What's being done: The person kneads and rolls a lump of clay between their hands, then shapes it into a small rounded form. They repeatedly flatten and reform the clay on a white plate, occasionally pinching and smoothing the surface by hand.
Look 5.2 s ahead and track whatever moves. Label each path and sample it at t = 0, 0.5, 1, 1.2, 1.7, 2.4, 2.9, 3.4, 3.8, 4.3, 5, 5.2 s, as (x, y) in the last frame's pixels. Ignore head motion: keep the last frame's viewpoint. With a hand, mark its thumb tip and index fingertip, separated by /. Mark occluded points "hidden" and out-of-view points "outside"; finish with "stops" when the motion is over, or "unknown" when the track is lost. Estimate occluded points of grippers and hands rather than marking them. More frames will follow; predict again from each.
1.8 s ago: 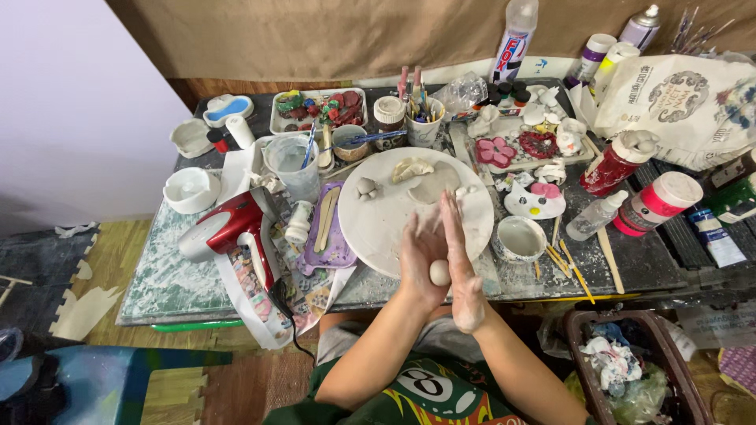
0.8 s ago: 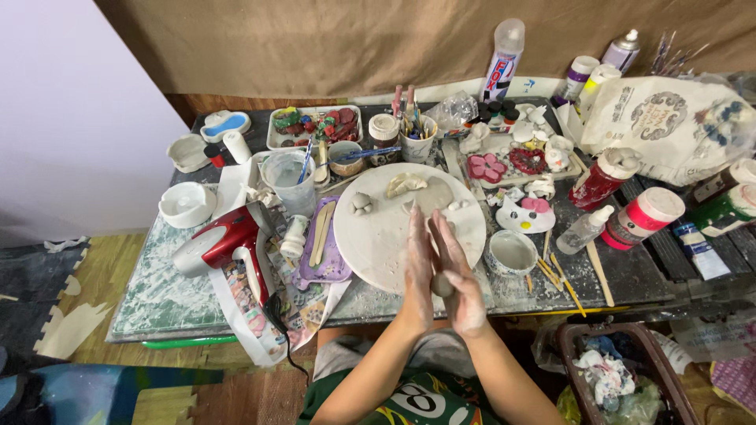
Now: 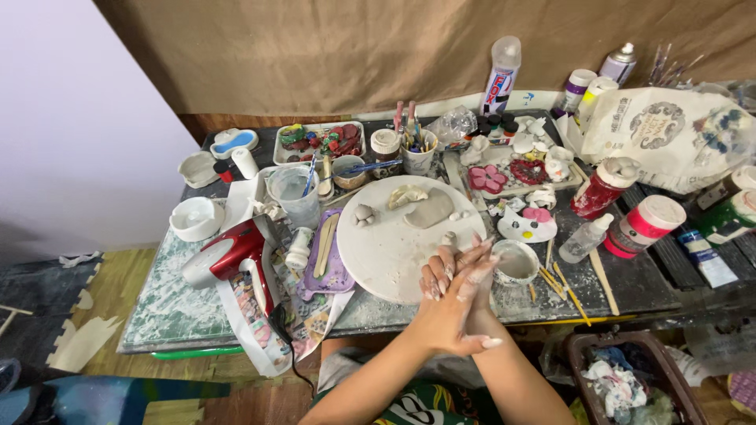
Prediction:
small gray lump of clay: hidden hidden hidden hidden hidden hidden (431, 272) (428, 266) (447, 276) (442, 278) (432, 285) (440, 293)
left hand: (499, 341)/(491, 259) (500, 298)/(500, 273) (481, 334)/(491, 315) (465, 309)/(474, 308) (470, 320)/(488, 297) (431, 376)/(442, 329) (377, 250)/(411, 210) (380, 236)/(399, 201) (441, 271)/(455, 256) (437, 278)/(447, 260) (428, 269)/(432, 291) (439, 282)/(428, 302)
right hand: (486, 243)/(446, 254) (492, 249)/(459, 236) (467, 265)/(433, 275) (456, 256)/(424, 259) (451, 257)/(418, 262) (467, 303)/(442, 310) (479, 231)/(464, 217) (427, 278)/(433, 250) (446, 284)/(451, 267) (440, 288)/(448, 273) (447, 296)/(444, 277) (453, 290)/(436, 293)

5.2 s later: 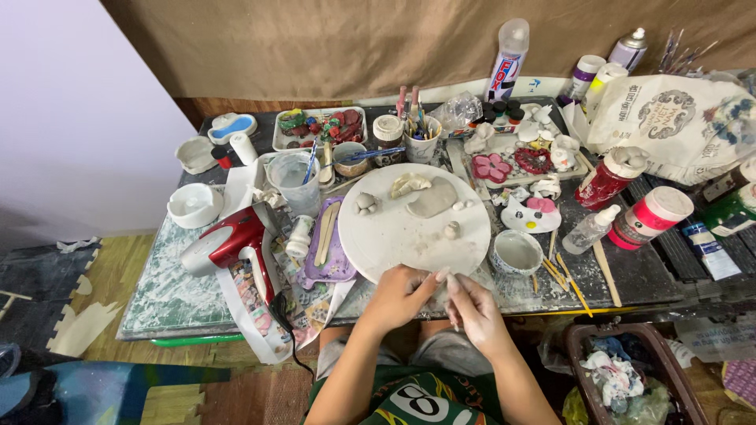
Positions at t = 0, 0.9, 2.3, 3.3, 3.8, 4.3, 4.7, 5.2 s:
small gray lump of clay: (441, 287) (445, 287) (451, 277) (449, 285) (441, 268) (435, 268) (438, 271) (422, 273)
left hand: (439, 276)/(428, 295) (445, 278)/(433, 295) (438, 273)/(428, 279) (441, 276)/(425, 291) (432, 267)/(428, 254) (426, 257)/(438, 248) (434, 263)/(447, 256) (429, 268)/(443, 254)
right hand: (453, 284)/(436, 286) (456, 278)/(446, 280) (455, 286)/(437, 281) (460, 273)/(438, 281) (439, 279)/(427, 267) (434, 284)/(426, 293) (442, 275)/(426, 264) (453, 281)/(431, 279)

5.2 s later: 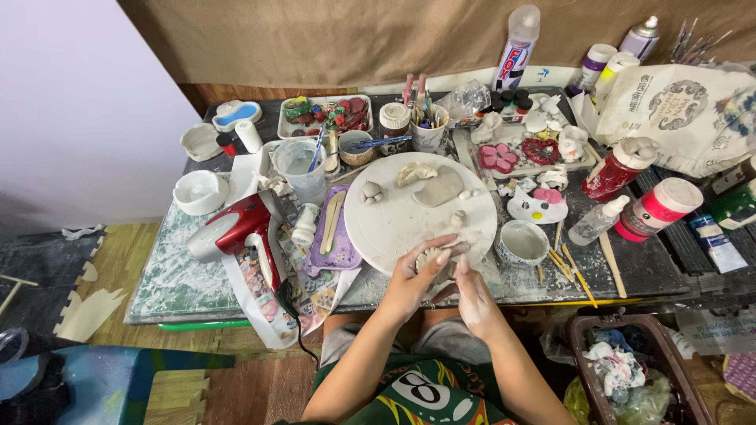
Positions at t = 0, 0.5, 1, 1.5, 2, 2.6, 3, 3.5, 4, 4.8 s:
small gray lump of clay: (432, 260) (445, 259) (444, 266) (450, 265) (445, 263) (438, 267) (431, 268) (432, 266) (435, 262) (448, 265)
left hand: (440, 255)/(454, 242) (431, 245)/(457, 231) (428, 245)/(466, 253) (425, 247)/(452, 232) (439, 252)/(453, 255) (431, 247)/(451, 248) (411, 245)/(438, 253) (419, 243)/(439, 243) (430, 247)/(456, 239) (446, 290)/(451, 241)
right hand: (463, 269)/(440, 266) (448, 270)/(436, 271) (443, 279)/(436, 269) (448, 274)/(448, 261) (450, 275)/(448, 265) (449, 264)/(443, 260) (446, 264)/(441, 268) (446, 267)/(442, 261) (442, 266)/(436, 258) (469, 254)/(454, 260)

